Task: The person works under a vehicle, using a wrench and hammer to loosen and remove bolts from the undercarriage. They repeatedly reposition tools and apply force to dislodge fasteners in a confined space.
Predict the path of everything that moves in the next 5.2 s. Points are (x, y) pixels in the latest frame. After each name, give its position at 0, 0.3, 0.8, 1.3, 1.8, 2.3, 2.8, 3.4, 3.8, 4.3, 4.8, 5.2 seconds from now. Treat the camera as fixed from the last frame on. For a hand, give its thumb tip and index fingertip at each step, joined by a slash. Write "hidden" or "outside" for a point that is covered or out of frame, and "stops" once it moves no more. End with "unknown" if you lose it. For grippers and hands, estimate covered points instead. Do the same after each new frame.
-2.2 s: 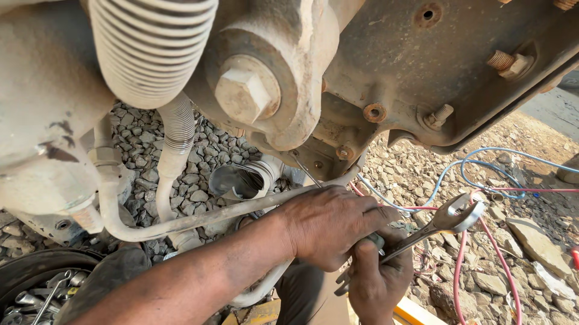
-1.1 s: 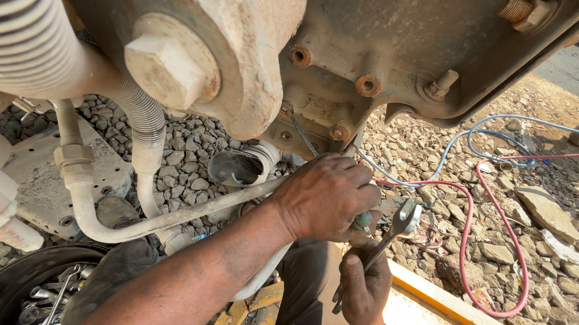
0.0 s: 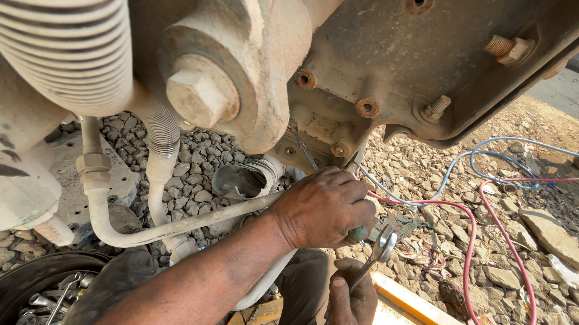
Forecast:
green-handled screwdriver: (326, 182) (324, 183) (322, 182) (323, 185) (324, 185) (322, 179) (328, 180) (325, 165) (329, 175) (324, 169) (321, 157) (325, 167)
large open-ended steel wrench: (366, 267) (368, 276) (388, 293) (373, 277) (377, 281) (387, 282) (366, 267) (379, 266) (380, 265) (388, 265) (403, 264) (376, 254)
left hand: (360, 233)/(361, 224) (361, 232)/(365, 224) (359, 226)/(364, 220) (363, 228)/(362, 222) (359, 223)/(363, 218) (373, 220)/(367, 208) (368, 219)/(369, 211) (370, 193)/(360, 183) (376, 214)/(372, 204) (376, 212)/(375, 196) (371, 171)/(356, 168) (379, 204)/(375, 190)
right hand: (339, 277)/(340, 264) (345, 278)/(346, 266) (367, 274)/(363, 265) (350, 270)/(346, 263) (353, 274)/(347, 270) (357, 264)/(357, 264) (346, 259)/(341, 261) (359, 252)/(355, 252) (355, 253)/(352, 254) (368, 257)/(365, 257) (369, 243)/(367, 242) (351, 250)/(350, 247)

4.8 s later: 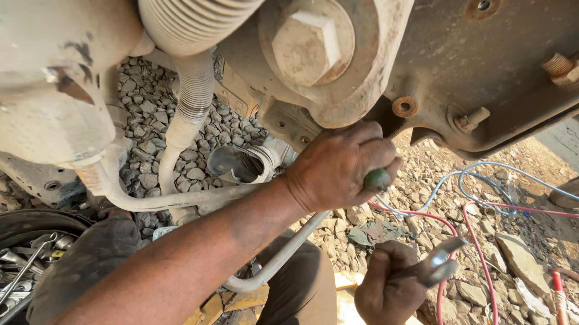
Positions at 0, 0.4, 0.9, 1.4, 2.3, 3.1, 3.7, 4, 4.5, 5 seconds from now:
green-handled screwdriver: (351, 152) (353, 163) (357, 154) (348, 137) (360, 147) (360, 145) (358, 144) (354, 141) stops
large open-ended steel wrench: (412, 272) (382, 258) (415, 265) (437, 229) (412, 244) (398, 241) (389, 246) (392, 242) (454, 251) (464, 272)
left hand: (403, 174)/(385, 169) (404, 209)/(403, 193) (416, 196)/(410, 180) (398, 149)/(380, 148) (435, 178)/(422, 157) (437, 175)/(421, 152) (437, 170)/(416, 152) (436, 168)/(416, 148) (432, 166)/(412, 148) (432, 163)/(407, 154)
right hand: (379, 246)/(377, 245) (357, 250)/(356, 248) (383, 253)/(381, 247) (412, 217)/(410, 216) (385, 237)/(385, 233) (375, 245)/(374, 235) (369, 251)/(368, 237) (373, 252)/(371, 238) (420, 253)/(421, 232) (475, 237)/(496, 211)

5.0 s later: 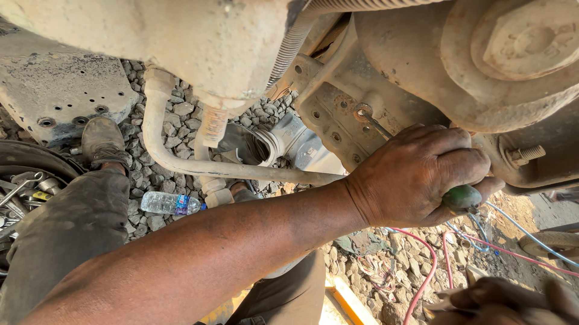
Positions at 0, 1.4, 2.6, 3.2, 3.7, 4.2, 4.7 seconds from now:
green-handled screwdriver: (410, 154) (409, 159) (411, 164) (410, 177) (313, 99) (306, 107) (304, 106)
large open-ended steel wrench: (489, 307) (430, 257) (404, 138) (428, 144) (379, 237) (346, 254) (333, 257)
left hand: (494, 196)/(466, 181) (483, 207)/(477, 178) (477, 217)/(469, 184) (473, 237)/(472, 212) (355, 116)/(353, 106) (344, 133)/(346, 119) (341, 137)/(344, 120)
right hand: (509, 276)/(534, 254) (411, 263)/(422, 246) (419, 174)/(435, 160) (407, 183)/(427, 175) (364, 244)/(371, 235) (337, 263)/(344, 252) (325, 269)/(332, 256)

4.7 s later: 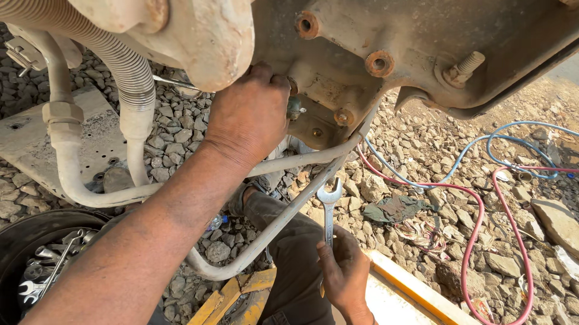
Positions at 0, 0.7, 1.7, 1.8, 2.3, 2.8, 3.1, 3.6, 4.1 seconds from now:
green-handled screwdriver: (226, 94) (228, 88) (100, 255) (92, 259) (176, 286) (206, 191) (259, 151) (255, 149) (264, 149)
large open-ended steel wrench: (328, 230) (315, 237) (287, 250) (284, 253) (289, 255) (334, 252) (341, 253) (364, 248) (360, 248)
left hand: (278, 111)/(276, 93) (281, 110)/(274, 91) (59, 278)/(57, 258) (45, 268)/(74, 249) (168, 298)/(170, 287) (201, 205)/(213, 192) (256, 155)/(266, 145) (250, 161)/(262, 154) (263, 167)/(270, 152)
right hand: (321, 244)/(329, 229) (309, 248)/(316, 233) (284, 267)/(287, 253) (281, 268)/(284, 253) (285, 269)/(290, 254) (328, 272)/(335, 254) (336, 271)/(345, 253) (355, 267)/(368, 250) (352, 264)/(363, 245)

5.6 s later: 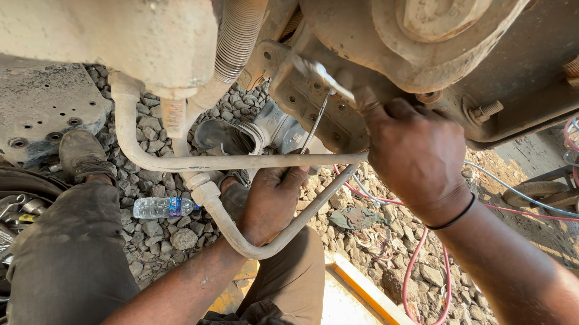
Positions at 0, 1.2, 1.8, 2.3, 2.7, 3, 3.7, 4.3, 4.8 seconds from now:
green-handled screwdriver: (303, 150) (304, 150) (298, 150) (289, 149) (290, 147) (290, 148) (282, 142) (313, 107) (314, 110)
large open-ended steel wrench: (351, 97) (343, 87) (347, 83) (346, 103) (351, 70) (348, 80) (393, 108) (362, 218) (339, 228)
left hand: (305, 163)/(312, 171) (306, 165)/(313, 168) (298, 164)/(302, 153) (287, 164)/(291, 146) (287, 163)/(290, 144) (288, 164)/(293, 147) (291, 148)/(287, 156) (331, 100)/(324, 96) (325, 108)/(319, 105)
right hand: (377, 121)/(371, 111) (363, 104)/(363, 91) (366, 101)/(368, 84) (375, 112)/(374, 105) (365, 87)/(362, 76) (372, 97)/(371, 89) (395, 123)/(401, 104) (353, 231)/(354, 219) (332, 238)/(333, 227)

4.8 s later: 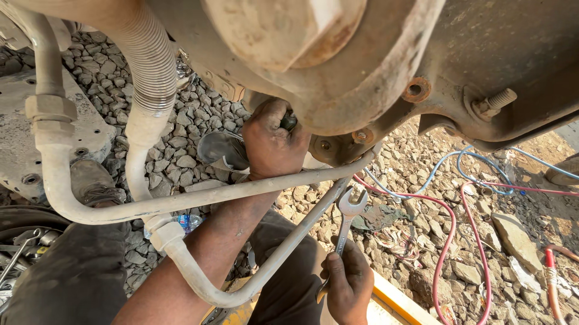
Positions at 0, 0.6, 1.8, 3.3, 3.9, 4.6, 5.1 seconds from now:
green-handled screwdriver: (289, 119) (266, 136) (224, 136) (205, 182) (210, 182) (209, 182) (207, 207)
large open-ended steel wrench: (341, 242) (284, 261) (289, 148) (279, 159) (293, 154) (283, 161) (272, 168)
left hand: (302, 115)/(294, 113) (279, 130)/(275, 136) (241, 131)/(237, 148) (215, 195)/(217, 194) (219, 199)/(224, 197) (217, 199)/(224, 198) (218, 208)/(221, 201)
right hand: (333, 255)/(335, 241) (279, 273)/(278, 260) (287, 159)/(286, 151) (286, 165)/(290, 156) (290, 166)/(293, 157) (287, 173)/(288, 163) (281, 174)/(281, 164)

